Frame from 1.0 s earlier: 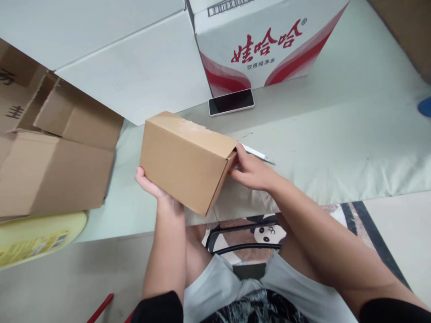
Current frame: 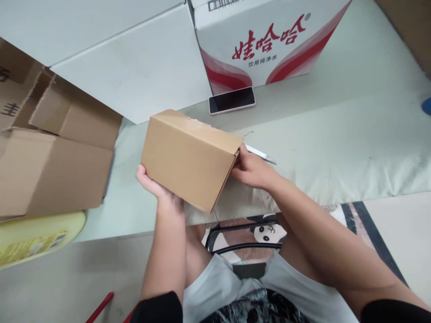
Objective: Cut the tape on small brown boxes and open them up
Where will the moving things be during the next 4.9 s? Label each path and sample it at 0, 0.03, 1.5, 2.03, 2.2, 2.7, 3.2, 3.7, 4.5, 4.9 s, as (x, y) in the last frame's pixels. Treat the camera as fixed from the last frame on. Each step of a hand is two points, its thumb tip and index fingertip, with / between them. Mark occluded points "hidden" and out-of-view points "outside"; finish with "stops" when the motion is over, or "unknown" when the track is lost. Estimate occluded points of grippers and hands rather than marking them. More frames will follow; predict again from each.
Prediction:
small brown cardboard box: (191, 159) (191, 159) (192, 150) (205, 142) (204, 142) (200, 145) (198, 146) (198, 145) (194, 147) (193, 147)
left hand: (138, 164)/(157, 153) (138, 164)/(157, 153) (130, 170)/(155, 153) (165, 161)/(165, 158) (174, 156)/(168, 151) (171, 154)/(170, 149) (167, 153)/(173, 148) (166, 154)/(175, 151) (156, 159)/(169, 155) (153, 160)/(166, 157)
right hand: (232, 173)/(225, 147) (232, 173)/(226, 147) (236, 150)/(227, 128) (255, 128)/(239, 134) (254, 128)/(242, 138) (245, 138)/(244, 122) (244, 141)/(247, 120) (243, 138)/(244, 120) (241, 142)/(243, 124) (240, 142)/(243, 124)

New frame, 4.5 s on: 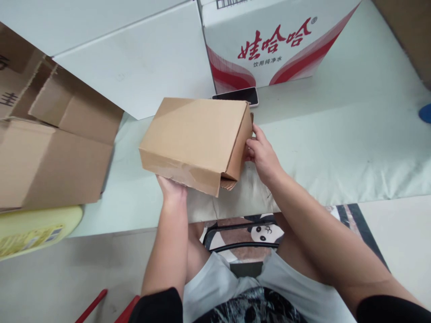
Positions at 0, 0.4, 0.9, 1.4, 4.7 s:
small brown cardboard box: (197, 144) (196, 144) (196, 144) (195, 142) (201, 136)
right hand: (244, 141)/(246, 123) (243, 141)/(245, 124) (243, 142)/(246, 124) (244, 142)/(244, 124) (249, 132)/(251, 115)

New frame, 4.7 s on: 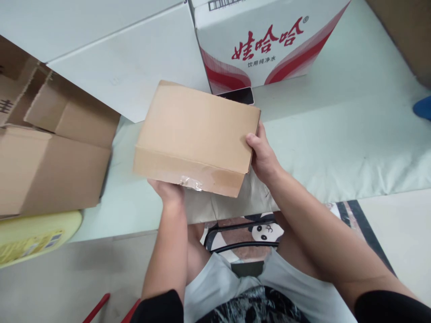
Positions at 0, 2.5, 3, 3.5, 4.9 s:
small brown cardboard box: (197, 138) (198, 140) (188, 133) (191, 131) (209, 120)
left hand: (155, 157)/(165, 150) (165, 156)/(163, 150) (160, 157)/(160, 157) (162, 159)/(155, 157) (139, 162)/(171, 148)
right hand: (244, 133)/(246, 116) (240, 136)/(243, 115) (239, 139)/(238, 132) (226, 153)/(241, 131) (251, 132)/(248, 113)

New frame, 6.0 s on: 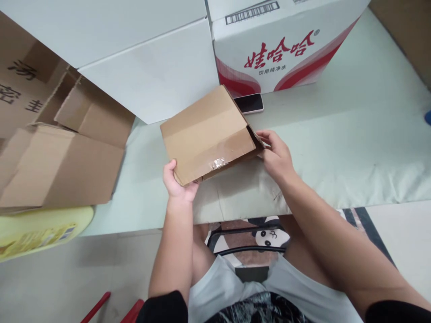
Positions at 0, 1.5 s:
small brown cardboard box: (210, 136) (199, 119)
right hand: (260, 152)/(252, 134) (337, 93)/(321, 106)

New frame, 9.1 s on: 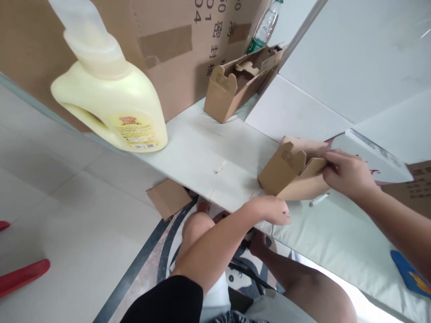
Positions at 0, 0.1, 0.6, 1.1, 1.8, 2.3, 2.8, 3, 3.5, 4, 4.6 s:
small brown cardboard box: (295, 170) (297, 174) (287, 153) (282, 157) (287, 152) (319, 169) (322, 178) (350, 186) (340, 195) (338, 176) (345, 192)
small brown cardboard box: (234, 88) (234, 88) (234, 88) (225, 98) (213, 110) stops
left hand: (284, 223)/(276, 218) (281, 219)/(276, 219) (275, 187)/(274, 178) (274, 184)/(272, 178) (270, 174)/(271, 174) (293, 161)/(290, 144) (310, 171)/(292, 157) (321, 171)/(304, 157) (309, 220)/(309, 191) (297, 167)/(286, 171) (317, 195)/(314, 180)
right hand: (329, 169)/(328, 171) (326, 175)/(324, 180) (310, 163)/(302, 154) unknown

